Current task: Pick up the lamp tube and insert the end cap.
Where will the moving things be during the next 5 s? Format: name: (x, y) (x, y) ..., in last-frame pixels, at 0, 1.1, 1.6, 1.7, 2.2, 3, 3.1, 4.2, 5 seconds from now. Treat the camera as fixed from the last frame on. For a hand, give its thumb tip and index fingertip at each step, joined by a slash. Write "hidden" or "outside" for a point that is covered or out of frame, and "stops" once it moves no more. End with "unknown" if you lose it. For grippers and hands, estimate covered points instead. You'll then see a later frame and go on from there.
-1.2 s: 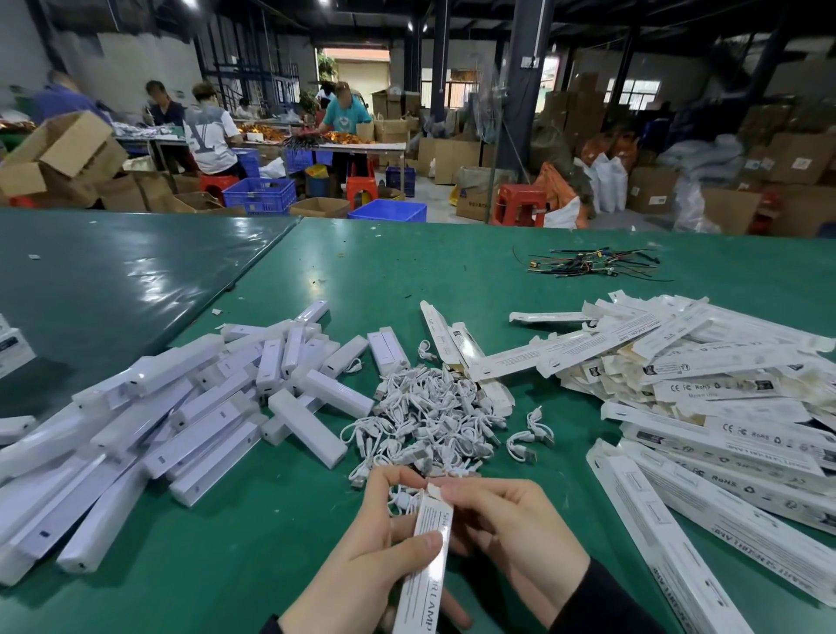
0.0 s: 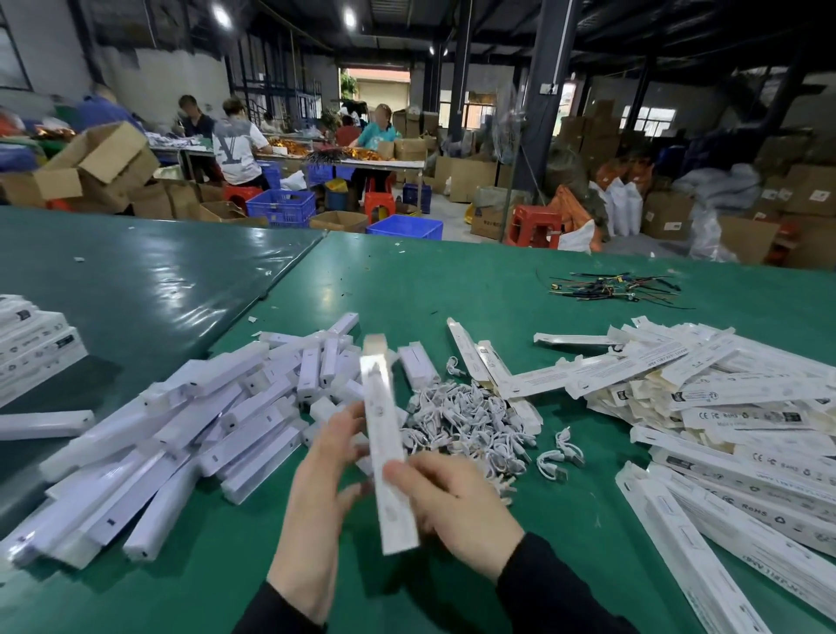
long white printed lamp box: (388, 447) (415, 548) (438, 585) (437, 591) (427, 597) (447, 620) (443, 612) (404, 560) (404, 577)
short white lamp tube: (329, 416) (539, 446) (559, 445) (568, 446) (527, 468) (530, 522) (519, 497) hidden hidden
left hand: (319, 377)/(347, 365) (438, 472)/(471, 496) (487, 561)/(499, 500) (492, 577)/(492, 504) (488, 574)/(479, 497) (498, 617)/(509, 530) (498, 598)/(505, 518) (459, 494)/(422, 462) (492, 546)/(458, 511)
right hand: (380, 464)/(391, 501) (525, 438)/(551, 379) (552, 435)/(540, 416) (570, 440)/(550, 401) (504, 488)/(517, 452) (490, 501)/(497, 470) (504, 476)/(517, 434) (467, 514)/(471, 504) (492, 512)/(484, 482)

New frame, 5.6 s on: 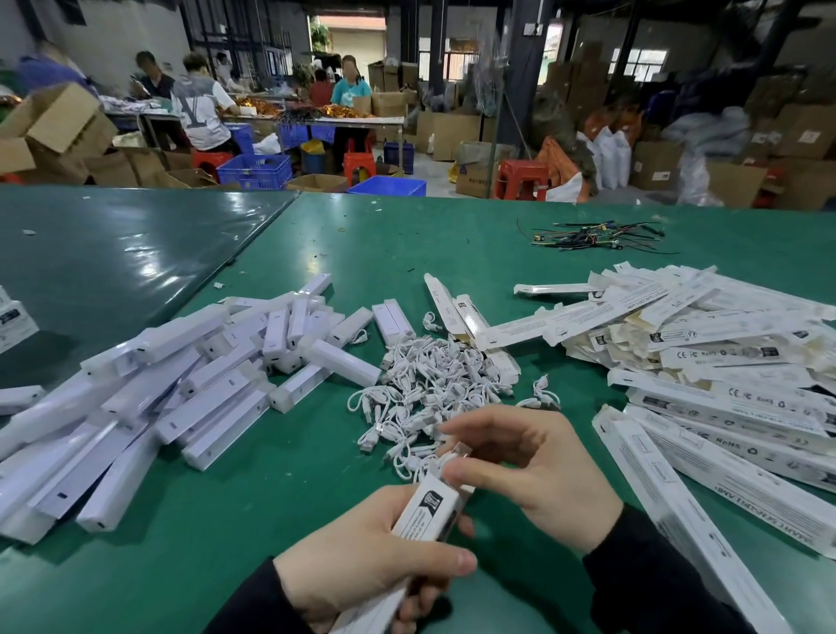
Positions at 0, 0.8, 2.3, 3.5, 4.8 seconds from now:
long white printed lamp box: (396, 562) (389, 552) (379, 551) (418, 567) (394, 553)
left hand: (479, 564)/(473, 530) (468, 542)/(464, 509) (407, 436)/(439, 489) (424, 489)/(456, 521) (442, 527)/(448, 506)
right hand: (438, 477)/(437, 444) (457, 451)/(454, 442) (406, 492)/(408, 468) (420, 469)/(409, 467) (420, 462)/(390, 456)

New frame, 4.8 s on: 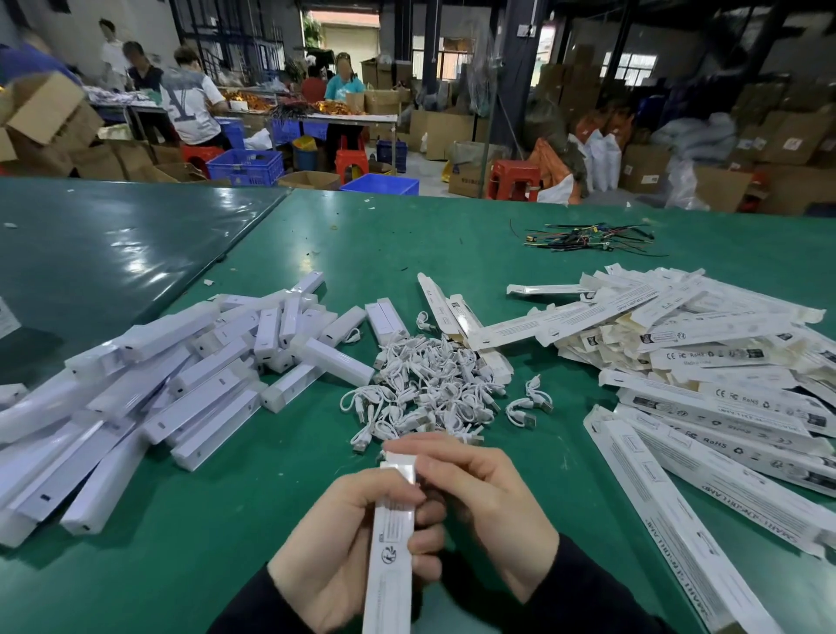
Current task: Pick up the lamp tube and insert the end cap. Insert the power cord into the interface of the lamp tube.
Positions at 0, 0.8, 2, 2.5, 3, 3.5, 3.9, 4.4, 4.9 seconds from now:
long white printed lamp box: (391, 556) (385, 577) (738, 525) (694, 489) (692, 504) (691, 519) stops
long white printed lamp box: (674, 516) (674, 516) (674, 516) (674, 516) (583, 426) (422, 488) (420, 513) (435, 533) (440, 547)
left hand: (437, 528)/(444, 506) (456, 549)/(463, 500) (334, 414)/(380, 411) (326, 409)/(364, 410) (373, 425)/(395, 425) (412, 424)/(432, 406) (434, 436)/(428, 434) (457, 450)/(427, 414) (464, 476)/(451, 438)
right hand: (415, 462)/(384, 457) (415, 477)/(393, 486) (767, 576)/(756, 504) (702, 504)/(665, 469) (548, 424)/(581, 427) (412, 446)/(381, 465) (413, 445)/(356, 507) (446, 437)/(443, 420) (453, 444)/(452, 429)

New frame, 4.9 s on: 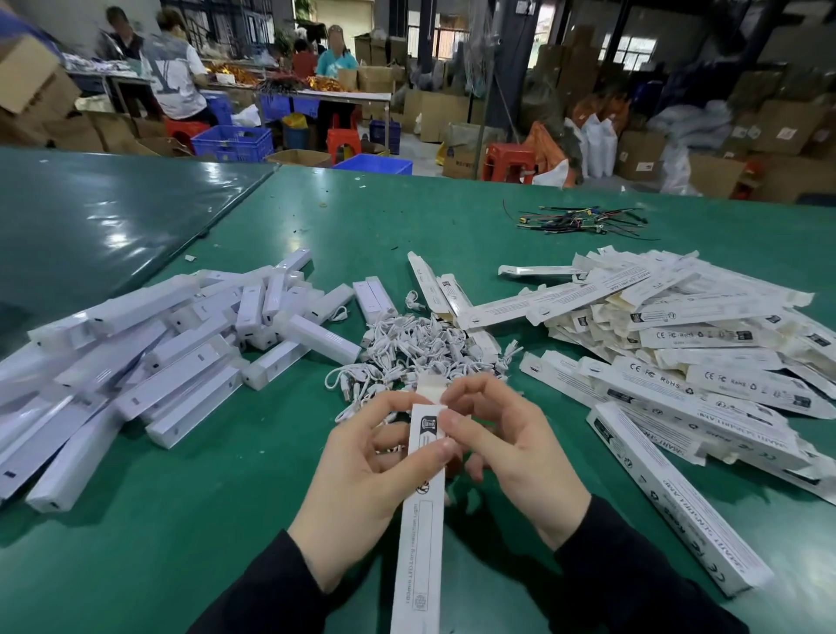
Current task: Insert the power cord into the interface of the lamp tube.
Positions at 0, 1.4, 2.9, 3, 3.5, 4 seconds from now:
long white printed lamp box: (421, 516) (404, 520) (395, 476) (401, 473) (386, 493) (377, 517)
short white lamp tube: (319, 337) (319, 337) (478, 347) (480, 346) (488, 348) (489, 375)
left hand: (450, 450)/(438, 413) (454, 433)/(410, 403) (456, 475)/(434, 398) (454, 476)/(427, 373) (410, 514)/(446, 375) (422, 510)/(446, 405)
right hand: (439, 418)/(439, 404) (438, 412)/(402, 405) (478, 344)/(489, 303) (479, 345)/(492, 301) (509, 322)/(503, 288) (500, 338)/(501, 331)

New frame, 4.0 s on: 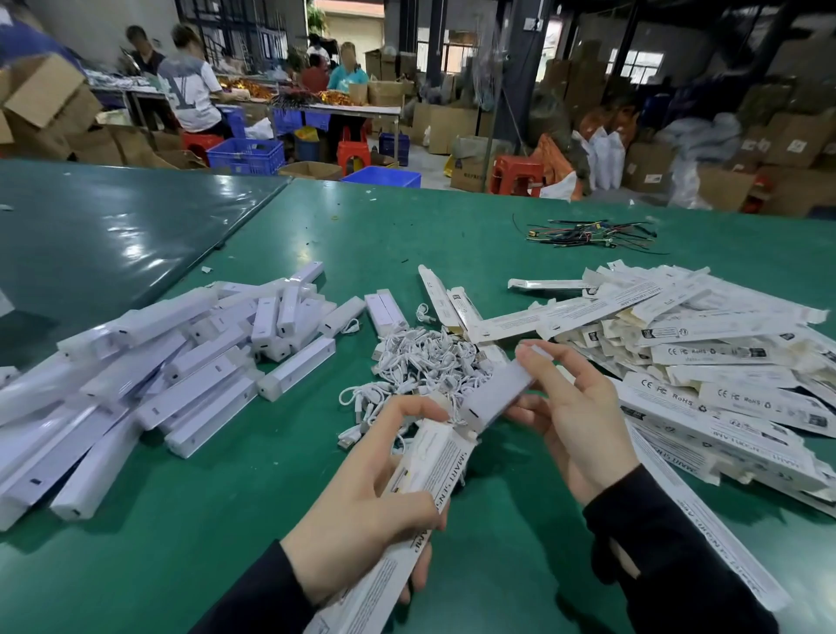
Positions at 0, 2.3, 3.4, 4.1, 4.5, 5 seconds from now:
long white printed lamp box: (396, 536) (395, 538) (367, 524) (362, 535) (388, 563) (391, 565)
coiled white power cord: hidden hidden (440, 434) (454, 445) (456, 438) (455, 454)
left hand: (435, 527)/(458, 421) (448, 527)/(446, 423) (415, 421)/(373, 386) (448, 463)/(423, 417) (470, 525)/(473, 451) (469, 529)/(480, 442)
right hand: (511, 354)/(513, 347) (420, 402)/(438, 440) (447, 424)/(461, 433) (453, 466)/(450, 423) (467, 433)/(447, 408) (459, 462)/(448, 447)

